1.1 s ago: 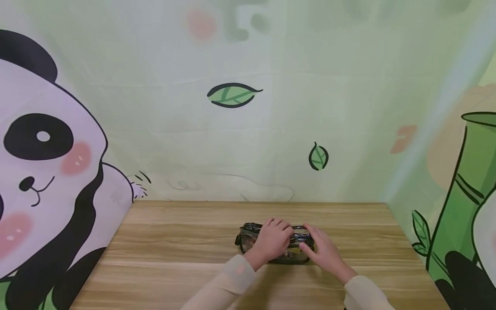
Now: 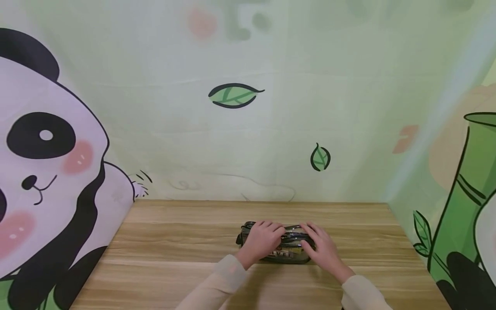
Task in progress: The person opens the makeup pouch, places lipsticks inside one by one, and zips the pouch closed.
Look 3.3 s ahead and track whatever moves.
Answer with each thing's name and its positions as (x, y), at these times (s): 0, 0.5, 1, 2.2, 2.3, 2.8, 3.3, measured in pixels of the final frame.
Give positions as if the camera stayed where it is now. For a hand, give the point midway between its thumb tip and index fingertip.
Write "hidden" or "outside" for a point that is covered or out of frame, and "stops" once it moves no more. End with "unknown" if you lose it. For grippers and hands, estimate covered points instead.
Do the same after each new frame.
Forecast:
left hand: (277, 225) (272, 225) (273, 225) (266, 225) (265, 225) (260, 223) (250, 222)

